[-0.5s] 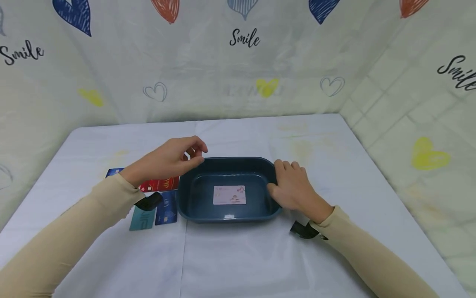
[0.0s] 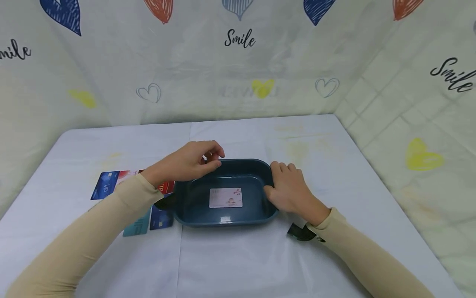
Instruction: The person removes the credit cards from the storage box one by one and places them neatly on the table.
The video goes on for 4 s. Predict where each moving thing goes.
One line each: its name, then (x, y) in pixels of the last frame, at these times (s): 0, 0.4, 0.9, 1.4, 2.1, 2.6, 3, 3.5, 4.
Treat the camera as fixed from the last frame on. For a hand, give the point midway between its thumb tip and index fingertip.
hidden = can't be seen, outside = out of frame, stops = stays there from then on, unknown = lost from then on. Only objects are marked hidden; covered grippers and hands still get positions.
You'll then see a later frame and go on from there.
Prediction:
left hand: (227, 162) (236, 168) (242, 175) (244, 184) (243, 194) (242, 195) (243, 195) (244, 190) (242, 183)

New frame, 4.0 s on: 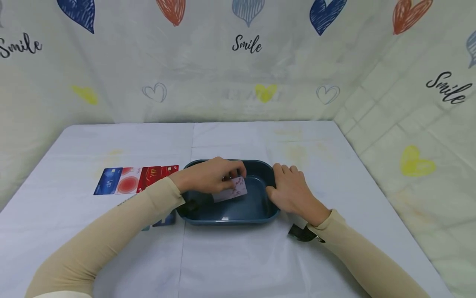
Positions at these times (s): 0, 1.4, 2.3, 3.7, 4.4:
pale pink floral card: (230, 190) (193, 173) (149, 170) (115, 200) (112, 211)
left hand: (246, 183) (202, 161) (153, 158) (121, 189) (118, 202)

